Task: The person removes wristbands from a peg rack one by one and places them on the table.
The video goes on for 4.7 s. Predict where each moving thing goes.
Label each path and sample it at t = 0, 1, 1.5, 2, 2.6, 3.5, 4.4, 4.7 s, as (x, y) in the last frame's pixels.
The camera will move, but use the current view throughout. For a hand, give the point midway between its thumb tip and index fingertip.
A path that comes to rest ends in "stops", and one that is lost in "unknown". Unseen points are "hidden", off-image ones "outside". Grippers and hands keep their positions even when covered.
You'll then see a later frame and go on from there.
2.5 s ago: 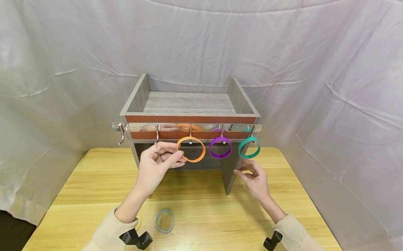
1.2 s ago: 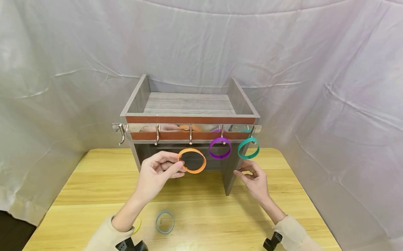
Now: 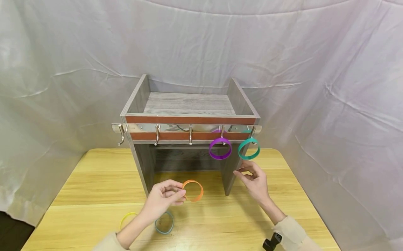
orange wristband: (193, 190) (195, 215) (196, 224) (196, 225) stops
left hand: (186, 190) (189, 211) (192, 220) (192, 222) (191, 223) (185, 220) (159, 195) (145, 186)

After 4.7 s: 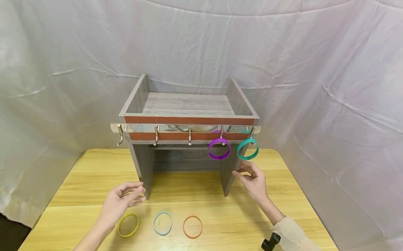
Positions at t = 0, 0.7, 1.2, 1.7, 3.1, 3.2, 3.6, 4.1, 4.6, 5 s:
left hand: (144, 186) (129, 165) (134, 161) stops
right hand: (237, 167) (237, 168) (237, 167) (238, 168) (271, 146) (269, 144) (260, 144) (255, 151) (257, 150) (259, 151)

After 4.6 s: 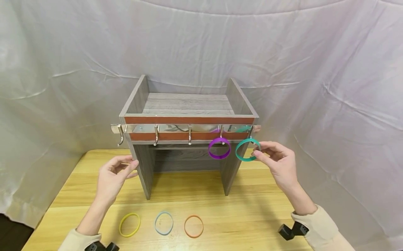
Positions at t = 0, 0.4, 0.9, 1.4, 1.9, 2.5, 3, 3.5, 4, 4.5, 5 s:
teal green wristband: (248, 150) (251, 151) (250, 163) (236, 184) (225, 199) (218, 211) (214, 221) (215, 223) stops
right hand: (257, 149) (259, 150) (259, 161) (244, 181) (232, 197) (224, 208) (219, 216) (219, 217) (221, 220) (228, 212) (232, 194)

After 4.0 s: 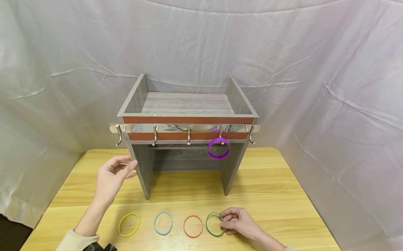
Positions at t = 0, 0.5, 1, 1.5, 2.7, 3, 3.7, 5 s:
purple wristband: (219, 149) (219, 149) (219, 149) (219, 149) (219, 148) (219, 149) (222, 151) (232, 177)
right hand: (221, 220) (228, 212) (231, 194) (231, 177) (228, 154) (228, 154) (233, 154) (241, 177)

